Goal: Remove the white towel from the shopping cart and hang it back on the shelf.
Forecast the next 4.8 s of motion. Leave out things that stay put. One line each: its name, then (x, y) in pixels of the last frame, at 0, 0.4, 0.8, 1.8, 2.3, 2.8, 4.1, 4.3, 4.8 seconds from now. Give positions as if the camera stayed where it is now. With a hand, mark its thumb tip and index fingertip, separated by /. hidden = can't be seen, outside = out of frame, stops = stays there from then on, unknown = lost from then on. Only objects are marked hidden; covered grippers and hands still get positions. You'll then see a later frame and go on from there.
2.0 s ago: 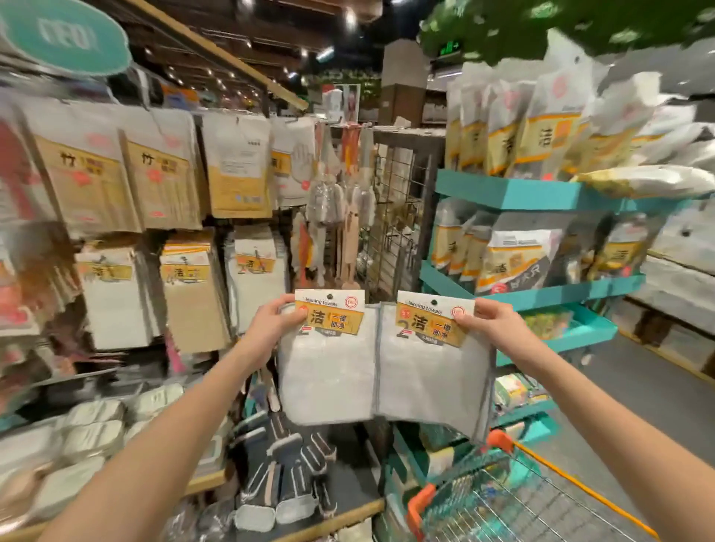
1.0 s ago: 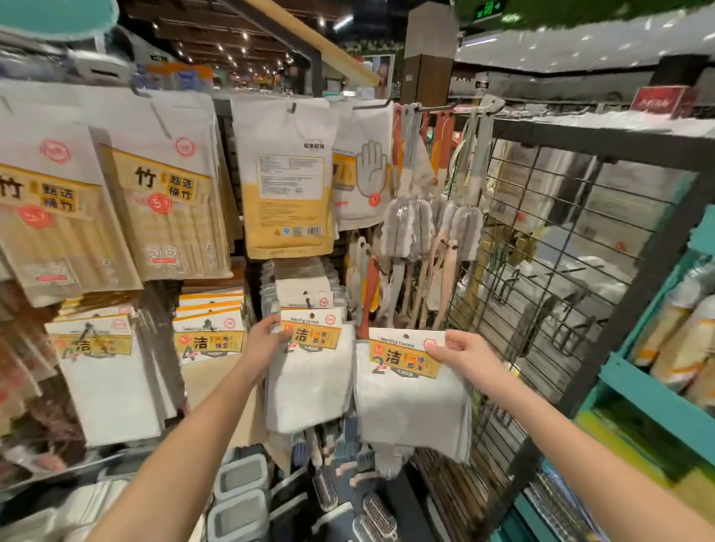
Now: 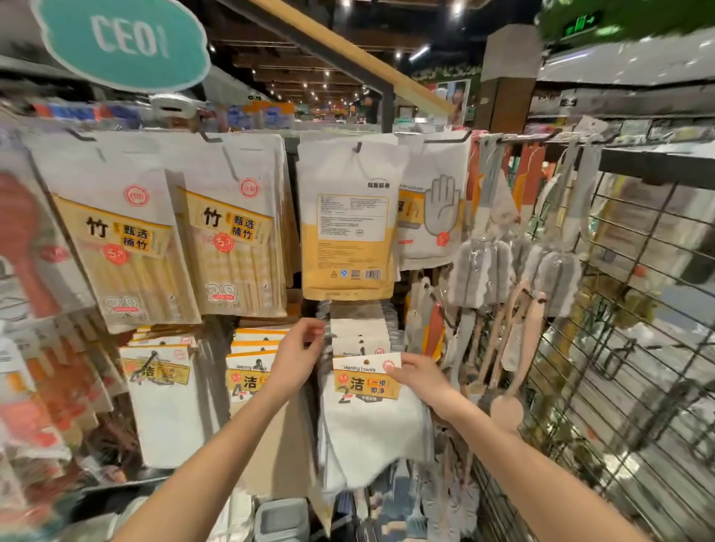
white towel pack with yellow label: (374, 418) (373, 428) (369, 410) (361, 412) stops
left hand: (319, 335)/(324, 325) (317, 346)/(324, 336) (328, 357)/(335, 347) outside unknown
right hand: (384, 367)/(379, 360) (383, 371)/(379, 370) (381, 350)/(395, 366) outside unknown

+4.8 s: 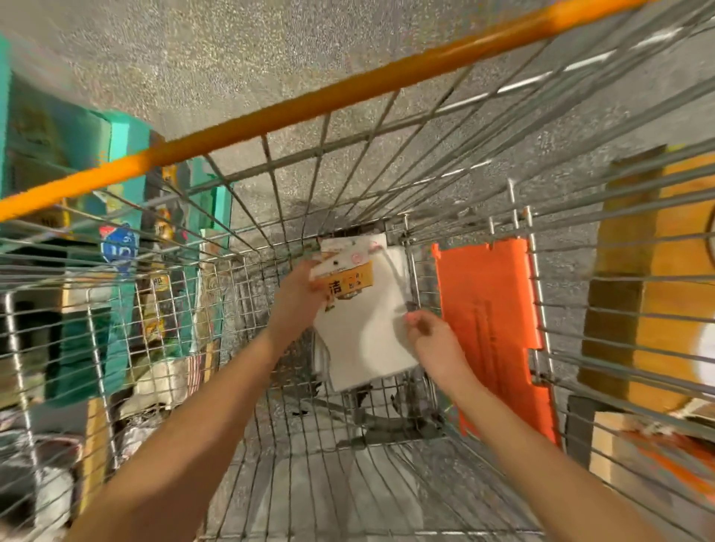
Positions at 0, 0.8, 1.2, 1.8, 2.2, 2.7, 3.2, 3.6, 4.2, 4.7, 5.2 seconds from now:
white towel pack with yellow label: (361, 317) (280, 339) (251, 344) hidden hidden hidden hidden hidden hidden hidden hidden
white towel pack with yellow label: hidden (376, 309) (365, 327) hidden hidden hidden hidden hidden hidden hidden hidden
left hand: (323, 287)/(323, 261) (228, 322)/(229, 297) (211, 324)/(205, 314) unknown
right hand: (411, 327)/(401, 316) (355, 282)/(367, 244) (377, 298)/(372, 285) unknown

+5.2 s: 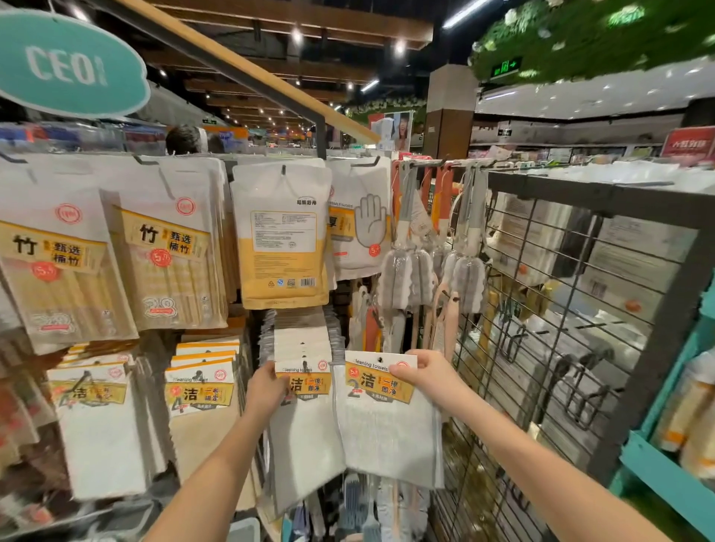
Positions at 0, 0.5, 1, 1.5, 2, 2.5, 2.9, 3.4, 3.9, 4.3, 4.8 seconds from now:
white towel pack with yellow label: (390, 419) (365, 428) (316, 432) (313, 424) (312, 427) (311, 434) stops
left hand: (285, 378)/(286, 371) (278, 361)/(280, 351) (266, 352)/(273, 348) (275, 348)/(277, 346) (277, 358)/(277, 357) (321, 395)/(325, 392) outside unknown
right hand: (390, 368)/(390, 368) (362, 377)/(363, 376) (314, 376)/(315, 372) (310, 362)/(316, 367) (320, 361)/(333, 372) (382, 403)/(384, 404) outside unknown

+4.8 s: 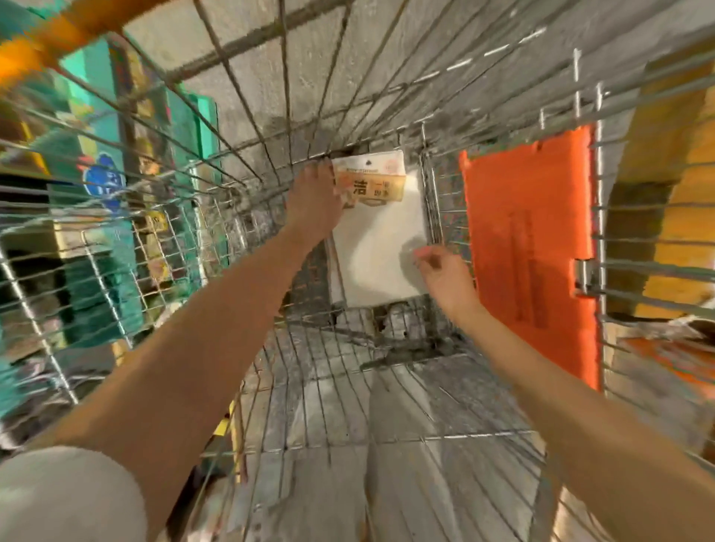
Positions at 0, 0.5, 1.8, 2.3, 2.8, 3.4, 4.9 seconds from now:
white towel pack with yellow label: (378, 231) (385, 232) (317, 263) (181, 324) hidden hidden hidden
left hand: (336, 190)/(322, 163) (355, 202)/(340, 169) (273, 231)/(268, 222) (131, 347)/(126, 335) unknown
right hand: (422, 268)/(410, 260) (428, 268)/(422, 259) (399, 209)/(405, 194) (399, 258)/(420, 266) unknown

